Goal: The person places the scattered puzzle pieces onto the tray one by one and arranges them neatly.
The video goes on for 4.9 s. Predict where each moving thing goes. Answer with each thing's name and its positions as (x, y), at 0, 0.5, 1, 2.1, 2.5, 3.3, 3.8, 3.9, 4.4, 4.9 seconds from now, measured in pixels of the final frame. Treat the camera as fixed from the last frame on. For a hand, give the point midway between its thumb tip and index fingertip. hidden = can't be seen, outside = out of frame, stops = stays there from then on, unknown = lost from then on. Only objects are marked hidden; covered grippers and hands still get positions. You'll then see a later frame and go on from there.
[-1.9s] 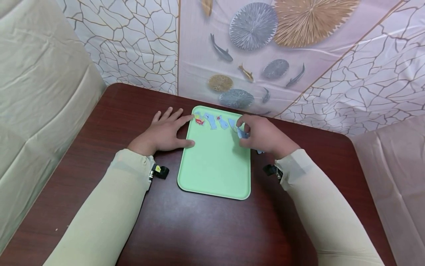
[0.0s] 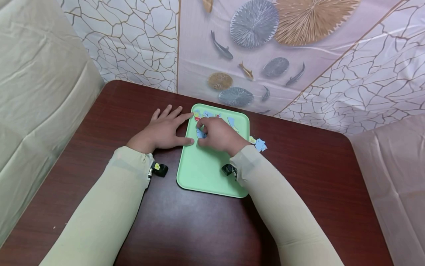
light blue tapered puzzle piece: (260, 144) (260, 144) (260, 144) (260, 144) (260, 144) (260, 143) (260, 143) (260, 143) (262, 136) (258, 126)
right hand: (203, 134) (203, 134) (205, 133) (249, 125) (257, 136) (262, 146) (263, 146) (263, 146) (266, 138) (261, 129)

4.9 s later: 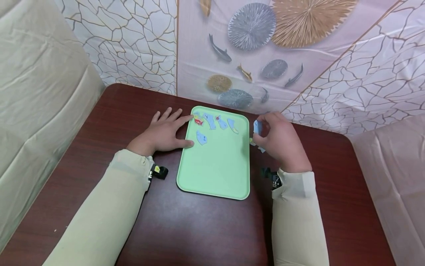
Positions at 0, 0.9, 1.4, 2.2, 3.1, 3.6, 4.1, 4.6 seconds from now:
light blue tapered puzzle piece: (257, 128) (232, 127) (220, 133) (213, 138) stops
right hand: (261, 130) (236, 128) (224, 133) (217, 139) (215, 141) (216, 139) (234, 131) (258, 132)

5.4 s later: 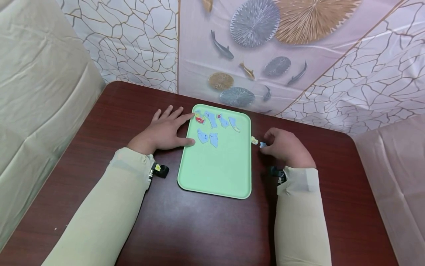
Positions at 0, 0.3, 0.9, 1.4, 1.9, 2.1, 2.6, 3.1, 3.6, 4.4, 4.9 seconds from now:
small light blue puzzle piece: (263, 146) (263, 145) (262, 146) (264, 144) (255, 135) (252, 133) (236, 134) (229, 137) (224, 139) stops
right hand: (266, 145) (266, 146) (265, 148) (266, 146) (259, 138) (256, 135) (241, 136) (234, 139) (229, 141) stops

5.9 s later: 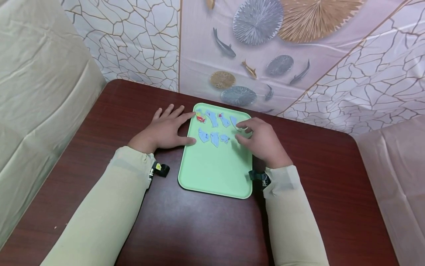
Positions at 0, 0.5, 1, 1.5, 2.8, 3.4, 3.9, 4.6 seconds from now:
small pale yellow puzzle piece: hidden hidden (254, 139) (255, 138) (256, 137) (254, 134) (245, 135) (237, 138)
right hand: (240, 132) (255, 129) (259, 134) (257, 139) (260, 139) (258, 136) (249, 137) (241, 140)

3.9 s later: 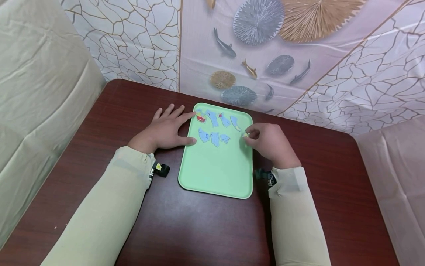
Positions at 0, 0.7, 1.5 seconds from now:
small pale yellow puzzle piece: (245, 135) (237, 138) (236, 138)
right hand: (249, 137) (242, 140) (239, 141)

